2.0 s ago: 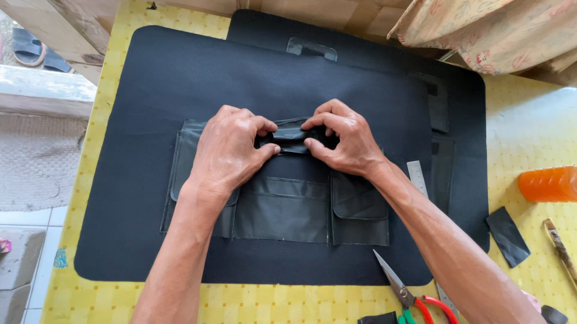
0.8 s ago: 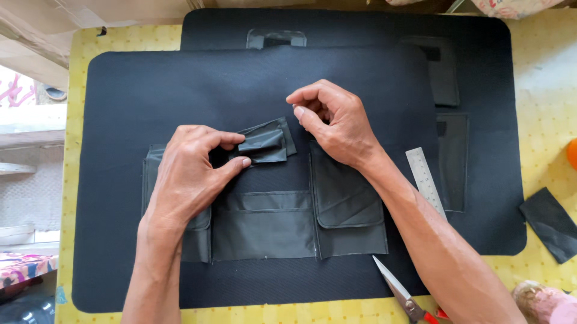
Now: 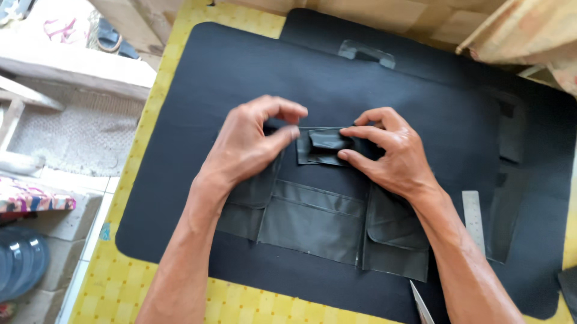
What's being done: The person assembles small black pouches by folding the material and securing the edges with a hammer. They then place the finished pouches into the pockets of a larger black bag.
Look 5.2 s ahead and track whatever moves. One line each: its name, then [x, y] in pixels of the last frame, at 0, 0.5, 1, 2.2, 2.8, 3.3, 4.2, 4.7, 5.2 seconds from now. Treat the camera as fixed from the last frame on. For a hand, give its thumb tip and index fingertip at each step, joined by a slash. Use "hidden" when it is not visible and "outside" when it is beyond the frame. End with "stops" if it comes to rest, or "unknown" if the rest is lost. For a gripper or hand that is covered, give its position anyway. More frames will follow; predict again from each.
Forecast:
small black square pouch piece: [332, 145] [332, 146] [334, 146] [332, 149] [329, 150] [329, 150] outside outside outside
left hand: [296, 133]/[305, 116] [291, 122]/[291, 113] [294, 131]/[293, 122] [294, 132]/[290, 132] [293, 132]/[290, 135] [295, 132]/[292, 132] [212, 89]/[203, 84] [497, 229]/[486, 205] unknown
right hand: [341, 151]/[343, 131] [341, 153]/[342, 128] [348, 145]/[351, 123] [319, 158]/[316, 132] [316, 153]/[314, 133] [315, 152]/[314, 134] outside outside outside

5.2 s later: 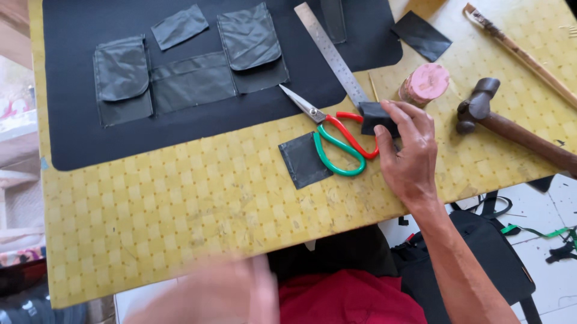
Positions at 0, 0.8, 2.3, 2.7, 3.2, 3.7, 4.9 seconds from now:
black square pouch piece with folded edges: [306, 159] [305, 166] [300, 194] [298, 208] stops
right hand: [378, 127]/[383, 104] [349, 151]/[344, 143] [320, 193]/[321, 180] [313, 233]/[313, 220] [308, 229]/[310, 225] [304, 224]/[311, 225] [301, 221]/[311, 226]

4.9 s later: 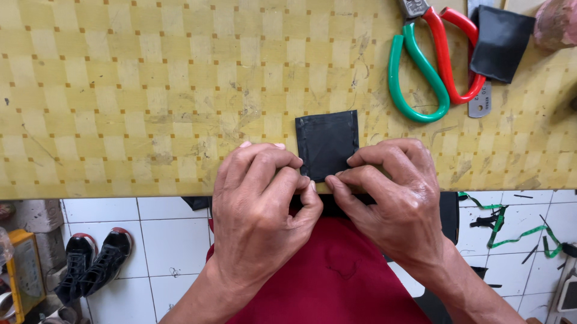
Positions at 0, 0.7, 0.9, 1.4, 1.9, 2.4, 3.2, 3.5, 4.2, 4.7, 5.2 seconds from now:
black square pouch piece with folded edges: [327, 145] [328, 144] [329, 147] [330, 147] [331, 150] [331, 149] [329, 147] [327, 148] [329, 150] [332, 153] [343, 157]
left hand: [297, 174]/[296, 190] [303, 181]/[290, 166] [297, 184]/[285, 165] [325, 218]/[317, 190] [311, 207]/[320, 178] [311, 209]/[322, 180] [315, 205]/[326, 181] [311, 208]/[323, 182] [293, 217]/[308, 187] [360, 224]/[353, 186] [346, 197]/[350, 189]
right hand: [329, 169]/[341, 181] [326, 171]/[344, 182] [330, 171]/[345, 182] [331, 172]/[346, 181] [351, 191]/[363, 166] [356, 187]/[361, 179] [352, 175]/[369, 183] [353, 176]/[372, 179] [358, 177]/[376, 176] outside outside

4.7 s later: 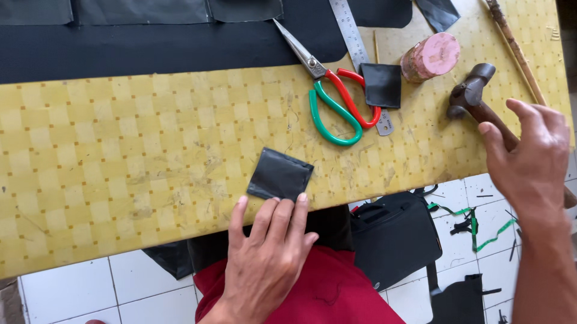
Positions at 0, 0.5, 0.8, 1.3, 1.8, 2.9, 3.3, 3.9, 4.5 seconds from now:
black square pouch piece with folded edges: [280, 177] [284, 175] [285, 172] [284, 168] [285, 169] [286, 169] [288, 173] [272, 176] [267, 180]
hammer with wooden handle: [505, 135] [533, 121] [467, 194] [396, 177] [394, 176] [383, 189] [393, 166] [453, 189] [376, 174]
left hand: [314, 228]/[301, 199] [293, 205]/[295, 199] [300, 187]/[290, 181] [300, 183]/[290, 177] [297, 185]/[290, 176] [278, 185]/[289, 176] [280, 189]/[290, 177] [274, 190]/[281, 174] [272, 189]/[278, 179]
right hand: [482, 127]/[505, 104] [529, 121]/[523, 106] [446, 194]/[445, 182] [363, 182]/[367, 158] [362, 179]/[365, 156] [352, 194]/[351, 165] [360, 170]/[362, 140] [434, 193]/[442, 178] [352, 178]/[343, 149]

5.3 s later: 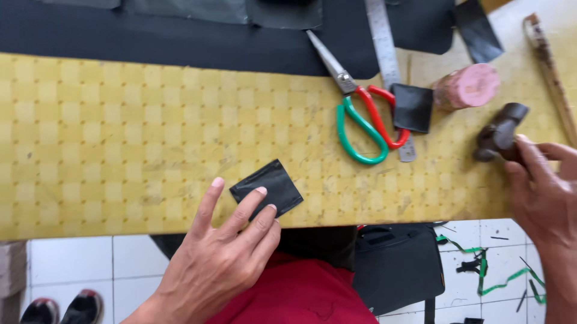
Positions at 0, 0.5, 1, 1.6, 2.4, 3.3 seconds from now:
black square pouch piece with folded edges: [267, 192] [275, 204] [302, 185] [300, 196] [299, 197] [294, 187]
hammer with wooden handle: [536, 167] [500, 156] stops
left hand: [268, 225]/[271, 226] [260, 217]/[269, 224] [270, 205]/[283, 204] [280, 228]/[285, 229] [274, 226]/[277, 232] [277, 212]/[271, 219]
right hand: [510, 160]/[525, 137] [329, 219]/[338, 189] [328, 193]/[320, 195] [324, 226]/[328, 212] [319, 222]/[323, 216] [312, 211]/[317, 210]

